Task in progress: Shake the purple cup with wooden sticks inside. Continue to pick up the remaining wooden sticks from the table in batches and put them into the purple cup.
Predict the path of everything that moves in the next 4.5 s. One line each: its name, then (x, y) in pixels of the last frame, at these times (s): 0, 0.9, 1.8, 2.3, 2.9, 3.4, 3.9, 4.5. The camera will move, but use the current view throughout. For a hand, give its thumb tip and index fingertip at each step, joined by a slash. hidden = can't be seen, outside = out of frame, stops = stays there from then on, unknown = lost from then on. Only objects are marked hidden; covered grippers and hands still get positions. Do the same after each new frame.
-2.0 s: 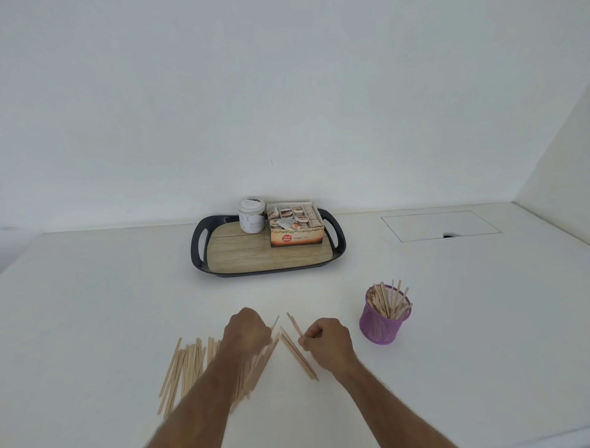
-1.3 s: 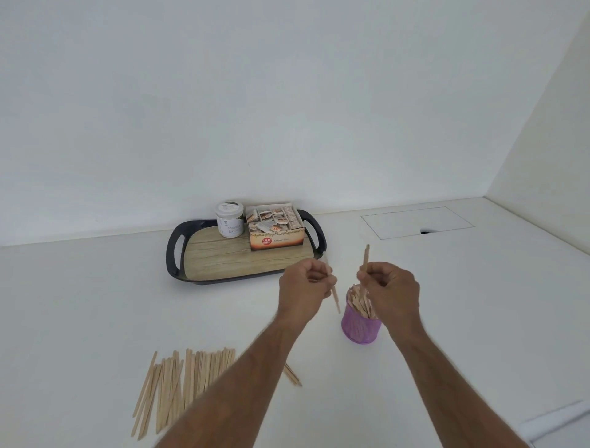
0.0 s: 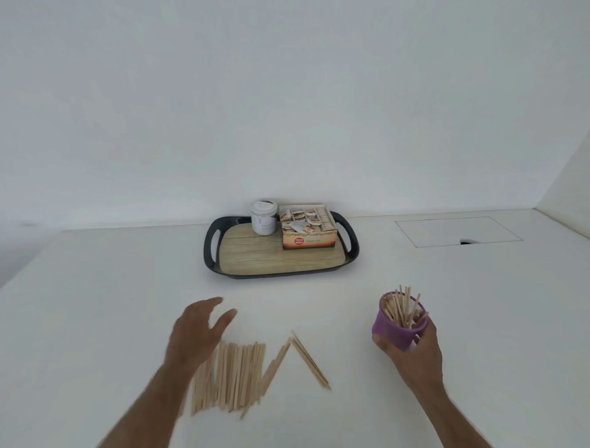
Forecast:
purple cup: (400, 322) (380, 316) (372, 322) (372, 319) (393, 313) (402, 318) (385, 320) (387, 324)
left hand: (231, 311)/(221, 300) (175, 348)/(166, 323) (175, 349)/(167, 324) (175, 349)/(167, 324) (176, 349)/(167, 325) (175, 349)/(166, 325) (175, 348)/(166, 325) (196, 329)/(189, 336)
right hand: (373, 341)/(410, 311) (352, 337)/(381, 315) (355, 344)/(380, 305) (354, 336)/(378, 310) (361, 329)/(391, 311) (374, 326)/(408, 314) (367, 336)/(396, 316) (323, 360)/(336, 357)

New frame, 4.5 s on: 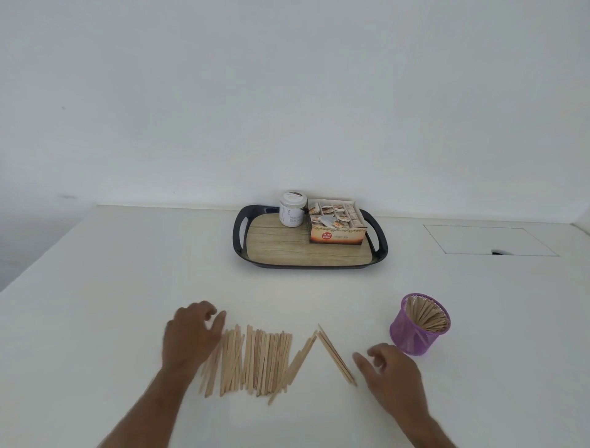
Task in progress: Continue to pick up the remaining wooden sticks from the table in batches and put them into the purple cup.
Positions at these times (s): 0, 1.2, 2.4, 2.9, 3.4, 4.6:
bunch of wooden sticks: hidden (280, 347) (419, 287) (429, 304) hidden hidden
bunch of wooden sticks: (336, 356) (319, 352) (444, 291) (432, 306) hidden hidden
left hand: (227, 313)/(220, 318) (277, 340)/(280, 324) (422, 274)/(427, 264) (427, 289)/(431, 283) (349, 307)/(339, 306) (281, 349)/(270, 337)
right hand: (351, 356)/(364, 355) (324, 349)/(331, 354) (446, 294)/(441, 290) (447, 301)/(445, 292) (349, 334)/(362, 333) (318, 347)/(319, 341)

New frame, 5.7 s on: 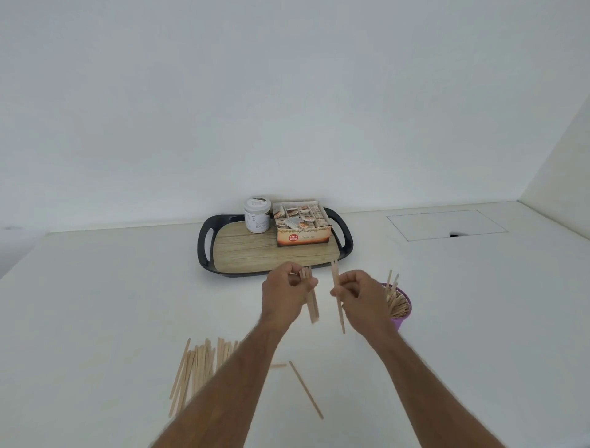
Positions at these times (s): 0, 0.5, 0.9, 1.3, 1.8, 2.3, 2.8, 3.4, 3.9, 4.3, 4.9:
bunch of wooden sticks: (311, 295) (374, 276) (385, 298) hidden hidden hidden hidden hidden hidden hidden hidden
bunch of wooden sticks: (338, 296) (396, 277) (393, 298) hidden hidden hidden hidden hidden hidden hidden hidden
bunch of wooden sticks: hidden hidden hidden hidden (306, 389) (291, 381) (274, 381) (269, 373) (267, 355) (265, 354) (269, 372)
left hand: (313, 282)/(308, 278) (373, 265)/(375, 256) (388, 284)/(386, 274) (364, 276)/(362, 270) (284, 357)/(272, 344) (271, 364)/(268, 361) (257, 356)/(240, 347) (248, 360)/(238, 351) (240, 363)/(236, 357) (240, 361)/(238, 357) (245, 365)/(241, 363)
right hand: (337, 290)/(337, 285) (398, 274)/(394, 266) (400, 289)/(395, 283) (385, 289)/(384, 280) (296, 391)/(307, 380) (297, 367)/(298, 379) (247, 365)/(275, 365) (268, 366)/(272, 361) (282, 359)/(277, 358) (279, 362)/(275, 363) (245, 370)/(272, 363)

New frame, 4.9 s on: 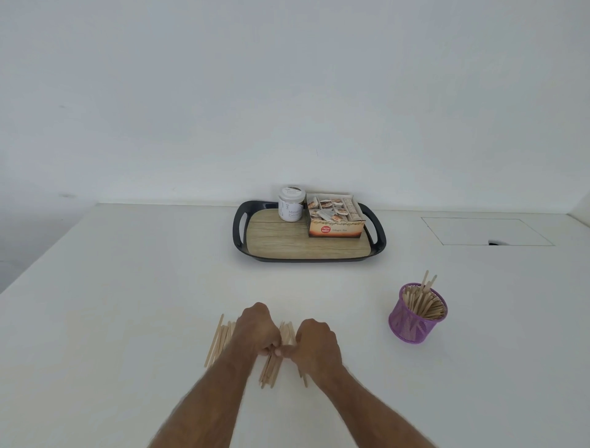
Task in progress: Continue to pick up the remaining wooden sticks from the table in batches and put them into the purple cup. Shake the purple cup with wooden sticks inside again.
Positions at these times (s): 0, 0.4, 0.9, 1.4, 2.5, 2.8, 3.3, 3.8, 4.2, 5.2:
purple cup: (417, 315) (417, 315) (417, 315) (417, 315) (417, 315) (417, 315) (417, 315) (417, 315) (417, 315) (396, 305)
bunch of wooden sticks: (271, 358) (269, 354) (268, 350) (268, 350) (318, 304) (372, 285) (419, 285) hidden hidden hidden
bunch of wooden sticks: (298, 356) (303, 356) (299, 337) (299, 336) (354, 306) (413, 275) (445, 278) hidden hidden hidden
left hand: (274, 346)/(271, 343) (272, 343)/(269, 336) (272, 339)/(268, 333) (274, 338)/(267, 333) (324, 296)/(319, 290) (377, 274)/(379, 267) (417, 281)/(420, 278) (406, 276)/(404, 264) (316, 278)/(307, 264) (204, 322)/(199, 302)
right hand: (274, 350)/(301, 347) (296, 344)/(303, 341) (308, 342)/(305, 342) (307, 342)/(310, 341) (355, 294)/(352, 298) (420, 266)/(414, 260) (448, 281)/(441, 274) (450, 296)/(442, 282) (415, 318)/(455, 301) (372, 314)/(412, 295)

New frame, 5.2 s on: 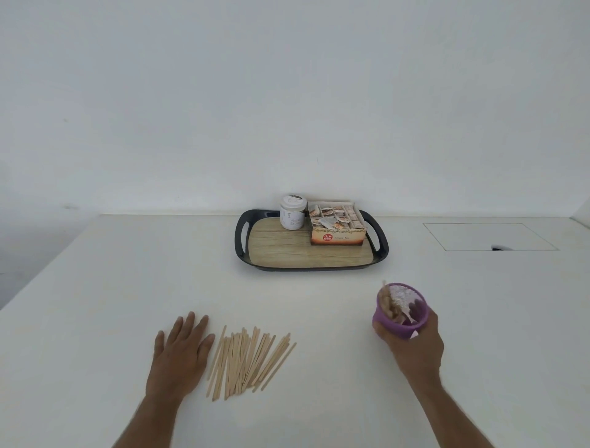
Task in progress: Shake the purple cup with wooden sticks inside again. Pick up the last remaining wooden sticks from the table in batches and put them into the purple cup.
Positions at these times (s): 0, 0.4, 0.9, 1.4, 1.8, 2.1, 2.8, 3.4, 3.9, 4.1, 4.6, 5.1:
purple cup: (401, 314) (402, 309) (404, 306) (413, 314) (414, 320) stops
bunch of wooden sticks: hidden hidden hidden hidden hidden hidden hidden (277, 364) (293, 360) (283, 343) (287, 348) (290, 350)
left hand: (206, 334)/(201, 313) (205, 335)/(200, 313) (205, 334)/(200, 313) (206, 334)/(201, 313) (206, 335)/(201, 313) (206, 334)/(201, 312) (223, 333)/(209, 341) (231, 354)/(213, 352) (222, 351)/(212, 350) (221, 350)/(213, 351) (215, 351)/(213, 351) (212, 355)/(207, 352)
right hand: (377, 323)/(416, 304) (376, 320)/(417, 301) (379, 316)/(423, 299) (384, 322)/(429, 311) (389, 335)/(427, 310) (394, 332)/(424, 315) (316, 357)/(327, 363) (273, 347)/(292, 344) (291, 346)/(292, 343) (291, 350)/(293, 349) (290, 346)/(295, 349) (296, 351)/(298, 358)

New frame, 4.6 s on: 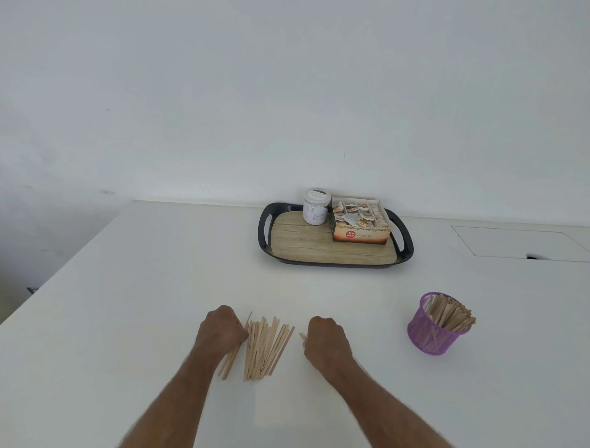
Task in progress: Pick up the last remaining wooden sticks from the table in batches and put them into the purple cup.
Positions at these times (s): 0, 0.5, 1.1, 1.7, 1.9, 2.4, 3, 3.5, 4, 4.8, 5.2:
bunch of wooden sticks: (234, 351) (236, 352) (274, 305) (407, 297) (437, 284) (451, 290) (447, 311) hidden hidden hidden hidden
bunch of wooden sticks: (306, 340) (310, 343) (364, 317) (472, 291) (481, 292) (467, 303) (453, 318) hidden hidden hidden hidden
bunch of wooden sticks: hidden (351, 336) (351, 336) (351, 336) (351, 336) (351, 336) (351, 336) (351, 336) (344, 333) (294, 347) (284, 352)
left hand: (237, 337)/(235, 336) (234, 340)/(230, 336) (275, 297)/(273, 295) (417, 285)/(413, 279) (444, 273)/(440, 272) (452, 277)/(451, 273) (448, 292)/(453, 282) (385, 269)/(386, 266) (289, 300)/(275, 306) (271, 335)/(237, 338) (267, 348)/(249, 342)
right hand: (309, 339)/(314, 342) (315, 345)/(316, 351) (363, 298)/(359, 308) (487, 278)/(481, 274) (496, 282)/(491, 276) (477, 288)/(474, 282) (465, 295)/(457, 293) (396, 306)/(395, 305) (338, 328)/(352, 328) (275, 343)/(301, 347) (283, 349)/(297, 347)

